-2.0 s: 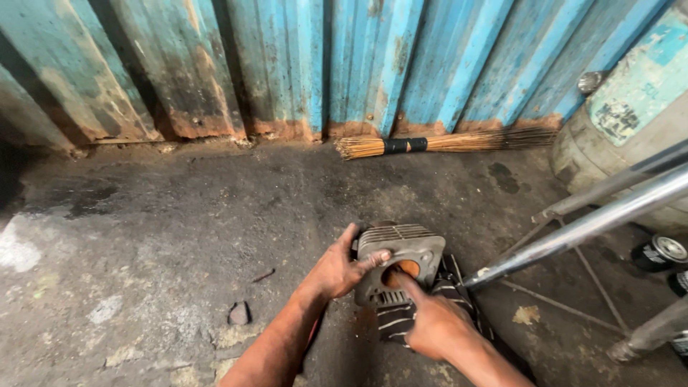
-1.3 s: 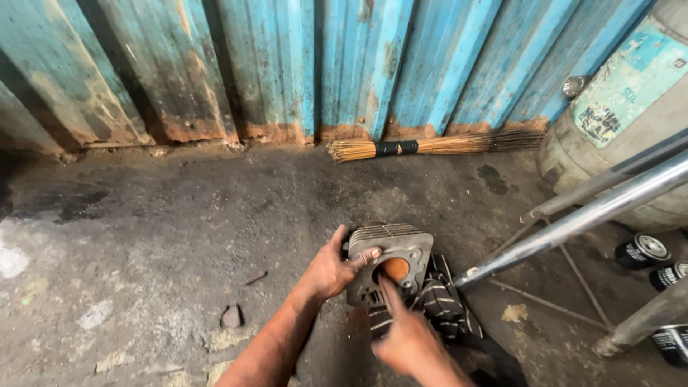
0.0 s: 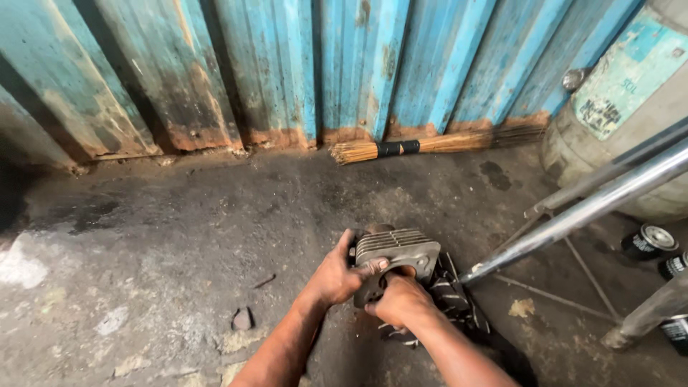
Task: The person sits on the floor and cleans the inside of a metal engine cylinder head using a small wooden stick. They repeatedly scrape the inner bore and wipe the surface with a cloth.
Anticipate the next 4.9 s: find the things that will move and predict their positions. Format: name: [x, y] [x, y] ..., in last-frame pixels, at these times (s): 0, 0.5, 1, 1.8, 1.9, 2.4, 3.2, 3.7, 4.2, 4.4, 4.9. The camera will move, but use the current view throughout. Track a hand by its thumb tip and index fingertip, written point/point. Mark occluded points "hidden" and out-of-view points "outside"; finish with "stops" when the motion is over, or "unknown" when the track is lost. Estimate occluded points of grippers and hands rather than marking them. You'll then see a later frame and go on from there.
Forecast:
black cloth with white stripes: [441, 304] [441, 304] [441, 304] [441, 304] [441, 304] [441, 304] [421, 296] [412, 307] [439, 331] [444, 307] [447, 333]
small brown wooden stick: hidden hidden [388, 290] [394, 290] [391, 285] [388, 320] outside stops
left hand: [384, 263]/[362, 236] [381, 257]/[360, 230] [384, 257]/[358, 229] [384, 255]/[359, 230] [384, 256]/[362, 231] [383, 253]/[360, 229] [387, 257]/[365, 231] [387, 254]/[364, 229] [385, 251]/[364, 234] stops
right hand: [370, 314]/[384, 278] [367, 320]/[394, 270] [390, 323]/[402, 268] [395, 347]/[399, 277] [385, 329]/[394, 270] [424, 336]/[430, 320] [387, 302]/[384, 293] [402, 311]/[410, 292] [442, 327]/[448, 326] [442, 308]/[450, 300] [458, 337]/[444, 313]

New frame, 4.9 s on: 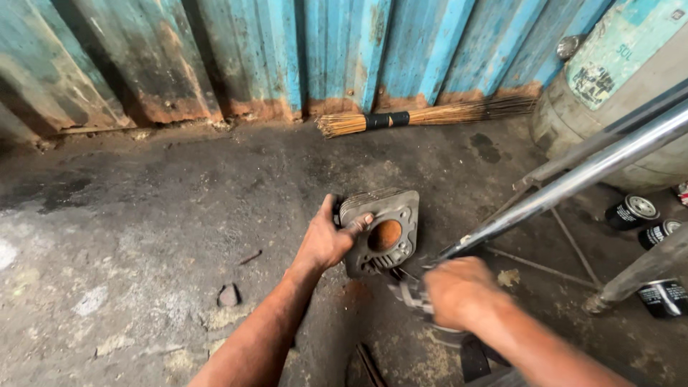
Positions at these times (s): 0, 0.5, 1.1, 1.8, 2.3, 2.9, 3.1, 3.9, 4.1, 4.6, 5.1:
black cloth with white stripes: [425, 301] [409, 318] stops
small brown wooden stick: [371, 365] [387, 301] [404, 233] [408, 238] [410, 241] [394, 249] [393, 248] [391, 244] hidden hidden hidden
left hand: [370, 219]/[346, 203] [371, 220]/[347, 203] [370, 222]/[346, 209] [375, 225]/[349, 212] [372, 228]/[348, 214] [374, 230]/[350, 216] [376, 229]/[353, 212] [376, 227]/[351, 211] [378, 231]/[354, 213] [376, 227]/[352, 211] [377, 234]/[354, 215]
right hand: [441, 306]/[428, 284] [383, 365]/[372, 343] [398, 248]/[394, 237] [396, 254]/[390, 248] [402, 252]/[395, 245] [394, 254]/[390, 248] [382, 252]/[380, 246] [389, 247]/[388, 245] [386, 253]/[385, 250] [396, 268]/[386, 241] [398, 286]/[386, 245]

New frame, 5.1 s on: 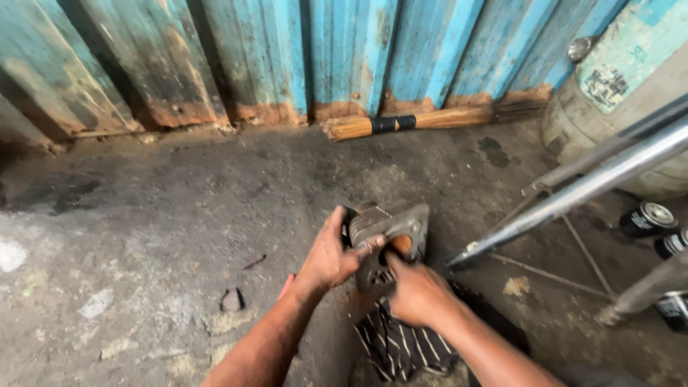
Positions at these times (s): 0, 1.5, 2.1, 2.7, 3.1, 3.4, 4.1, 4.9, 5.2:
small brown wooden stick: hidden hidden [384, 285] [382, 267] [383, 284] [381, 267] [383, 271] [381, 280] [381, 269]
right hand: [404, 293]/[391, 251] [397, 320]/[391, 261] [381, 321]/[389, 265] [379, 302]/[389, 252] [388, 324]/[392, 260] [376, 295]/[383, 253] [378, 307]/[387, 257] [382, 312]/[388, 263] [374, 305]/[382, 270]

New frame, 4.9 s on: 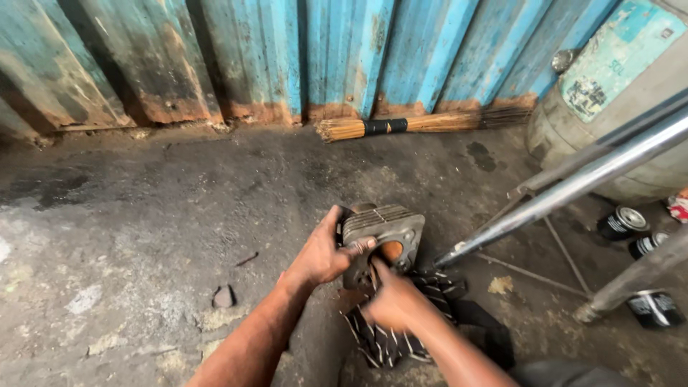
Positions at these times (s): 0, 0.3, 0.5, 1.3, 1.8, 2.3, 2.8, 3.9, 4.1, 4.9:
right hand: [375, 307]/[381, 261] [368, 301]/[375, 267] [369, 296]/[372, 261] [359, 292]/[372, 257] [367, 307]/[376, 255] [376, 297]/[379, 243] [354, 310]/[364, 261] [354, 301]/[370, 257] [368, 312]/[382, 255] [374, 303]/[383, 259]

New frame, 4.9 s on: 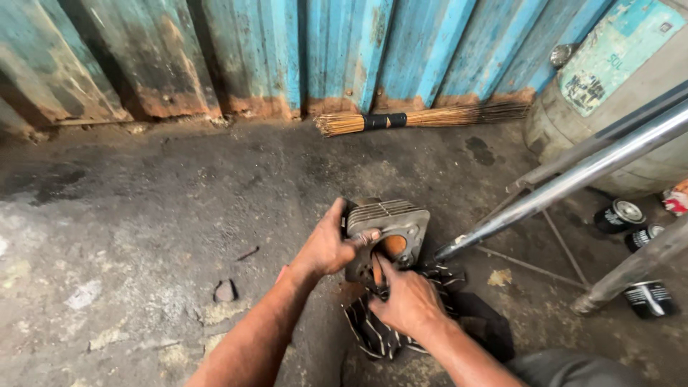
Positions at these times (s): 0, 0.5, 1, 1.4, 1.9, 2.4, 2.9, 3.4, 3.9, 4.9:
small brown wooden stick: [377, 271] [381, 251] [375, 258] [378, 266] [384, 255] [384, 265] [384, 275] [384, 285] hidden hidden
left hand: [378, 233]/[356, 212] [376, 229]/[354, 209] [375, 233]/[353, 211] [375, 232]/[351, 207] [375, 229]/[353, 210] [379, 234]/[360, 211] [383, 239]/[361, 217] [382, 238]/[361, 217] [386, 247]/[363, 223] [382, 240]/[356, 214]
right hand: [374, 299]/[383, 255] [394, 252]/[379, 248] [369, 266]/[359, 255] [382, 269]/[378, 251] [390, 275]/[383, 248] [384, 301]/[380, 253] [358, 280]/[356, 260] [377, 310]/[377, 256] [389, 298]/[386, 265] [369, 308]/[372, 276]

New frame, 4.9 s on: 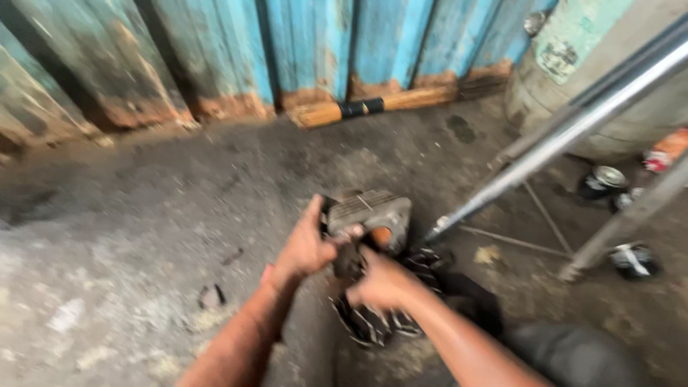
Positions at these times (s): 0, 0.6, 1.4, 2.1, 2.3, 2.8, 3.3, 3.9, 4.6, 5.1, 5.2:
black cloth with white stripes: [385, 303] [385, 303] [385, 303] [385, 303] [385, 303] [385, 303] [385, 303] [385, 303] [386, 291] [375, 256] [383, 256]
small brown wooden stick: hidden [357, 267] hidden hidden [344, 258] hidden hidden hidden [345, 324] stops
left hand: [360, 232]/[334, 208] [363, 232]/[340, 212] [356, 231]/[335, 210] [350, 225]/[330, 203] [351, 221]/[332, 199] [356, 227]/[334, 205] [355, 228]/[335, 207] [359, 226]/[336, 206] [353, 219]/[333, 203] [356, 228]/[330, 203] [358, 232]/[332, 203]
right hand: [355, 301]/[357, 268] [355, 294]/[348, 258] [365, 290]/[366, 257] [346, 286]/[346, 249] [350, 294]/[347, 257] [366, 296]/[361, 257] [365, 291]/[365, 248] [363, 275]/[362, 246] [400, 308]/[404, 294] [347, 279]/[358, 249] [348, 266]/[353, 258]

